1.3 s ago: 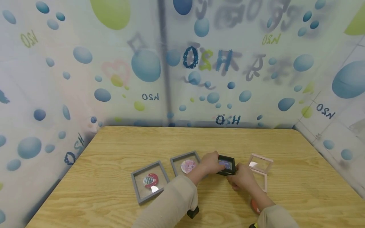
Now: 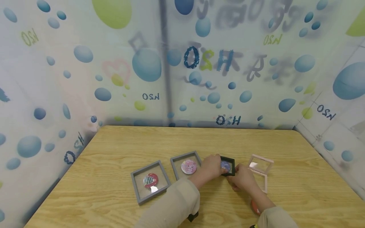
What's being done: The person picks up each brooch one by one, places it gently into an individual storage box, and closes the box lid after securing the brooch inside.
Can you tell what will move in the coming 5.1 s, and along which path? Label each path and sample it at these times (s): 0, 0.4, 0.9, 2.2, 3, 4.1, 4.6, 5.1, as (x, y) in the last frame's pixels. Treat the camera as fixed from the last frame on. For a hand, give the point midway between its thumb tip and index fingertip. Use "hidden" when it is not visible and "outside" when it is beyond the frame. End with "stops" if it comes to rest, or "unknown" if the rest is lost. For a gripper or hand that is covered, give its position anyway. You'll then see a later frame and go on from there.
round orange brooch: (258, 206) (258, 206) (258, 206) (261, 206) (260, 205) (259, 177) stops
left hand: (220, 168) (220, 167) (220, 169) (251, 207) (251, 204) (249, 174) (247, 179) (247, 178)
right hand: (228, 177) (229, 178) (233, 176) (264, 211) (263, 210) (261, 182) stops

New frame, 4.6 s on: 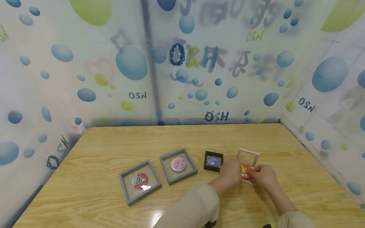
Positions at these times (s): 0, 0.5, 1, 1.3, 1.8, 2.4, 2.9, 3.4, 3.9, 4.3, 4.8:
left hand: (235, 173) (235, 172) (235, 176) (233, 166) (237, 152) (240, 156) (241, 161) (238, 170) stops
right hand: (248, 175) (247, 176) (247, 177) (247, 177) (246, 180) (246, 182) stops

